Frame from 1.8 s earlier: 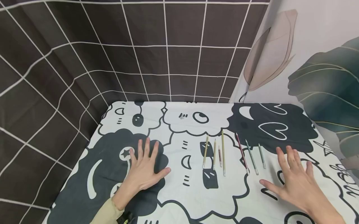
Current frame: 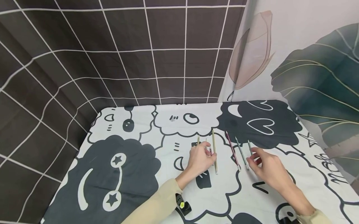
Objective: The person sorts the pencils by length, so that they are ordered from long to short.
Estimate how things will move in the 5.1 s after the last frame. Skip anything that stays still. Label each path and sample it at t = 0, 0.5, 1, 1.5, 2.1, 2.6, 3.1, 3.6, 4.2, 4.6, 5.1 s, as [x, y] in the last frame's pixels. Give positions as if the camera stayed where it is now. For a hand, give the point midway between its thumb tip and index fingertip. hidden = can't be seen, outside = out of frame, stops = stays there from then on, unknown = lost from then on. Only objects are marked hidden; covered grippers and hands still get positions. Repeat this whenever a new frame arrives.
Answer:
right hand: [253, 156] [251, 155] [247, 155] [245, 155] [243, 155] [240, 155] [238, 159] stops

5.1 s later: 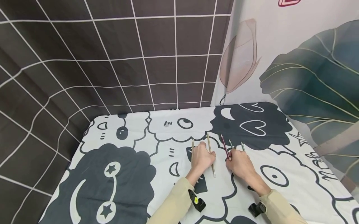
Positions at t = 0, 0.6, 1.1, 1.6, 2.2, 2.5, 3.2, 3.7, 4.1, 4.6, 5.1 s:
long yellow pencil: [211, 154] [212, 154] [213, 154] [213, 154] [211, 153] [206, 152] [193, 153] [181, 155] [172, 156] [164, 156] [158, 155]
long red pencil: [227, 153] [227, 153] [227, 153] [227, 153] [227, 153] [222, 152] [214, 151] [206, 151] [198, 152] [188, 152] [181, 154]
left hand: [212, 149] [214, 152] [215, 154] [216, 151] [214, 148] [209, 148] [195, 149] [182, 150] [174, 151] [165, 151] [159, 151]
right hand: [233, 161] [232, 161] [232, 162] [233, 162] [232, 160] [229, 158] [220, 156] [211, 154] [202, 154] [191, 154] [184, 155]

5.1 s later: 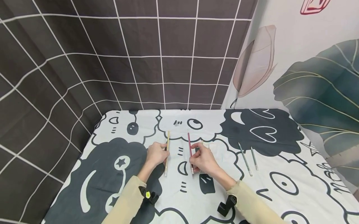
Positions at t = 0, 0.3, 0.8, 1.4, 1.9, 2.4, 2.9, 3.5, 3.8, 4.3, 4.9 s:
long red pencil: [191, 154] [186, 154] [183, 154] [179, 155] [175, 156] [173, 157] [173, 156] [172, 156] [173, 156] stops
right hand: [194, 155] [190, 156] [186, 156] [182, 157] [178, 158] [175, 158] stops

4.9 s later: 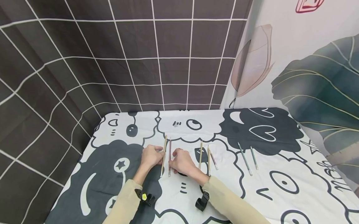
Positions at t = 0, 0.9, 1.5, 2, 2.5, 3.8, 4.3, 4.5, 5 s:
left hand: [165, 151] [171, 147] [186, 151] [192, 153] [197, 153] [202, 155] stops
right hand: [173, 160] [189, 155] [204, 153] [220, 150] [231, 151] [248, 153] [249, 154] [249, 155] [247, 157]

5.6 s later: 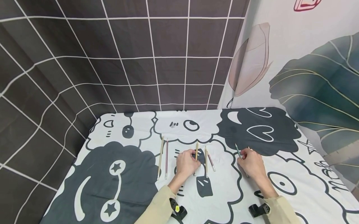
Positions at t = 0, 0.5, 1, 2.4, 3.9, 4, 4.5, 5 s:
medium yellow pencil: [196, 159] [196, 159] [195, 158] [187, 158] [174, 158] stops
longer green pencil: [242, 159] [241, 159] [239, 158] [214, 157] [193, 160] [192, 160] [187, 160] [184, 160]
left hand: [199, 158] [198, 158] [198, 157] [189, 158] [176, 160] [176, 160] stops
right hand: [244, 158] [245, 159] [243, 157] [218, 154] [197, 155] [195, 156] [191, 156] [188, 157]

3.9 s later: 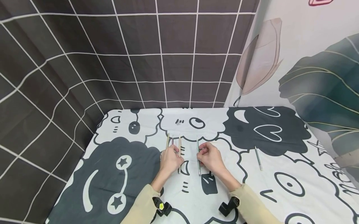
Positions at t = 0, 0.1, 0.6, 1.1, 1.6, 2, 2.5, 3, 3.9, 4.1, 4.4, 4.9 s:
longer green pencil: [199, 157] [197, 158] [193, 158] [189, 158] [188, 158] [187, 158] stops
right hand: [202, 153] [201, 154] [196, 154] [193, 154] [192, 154] [190, 154] stops

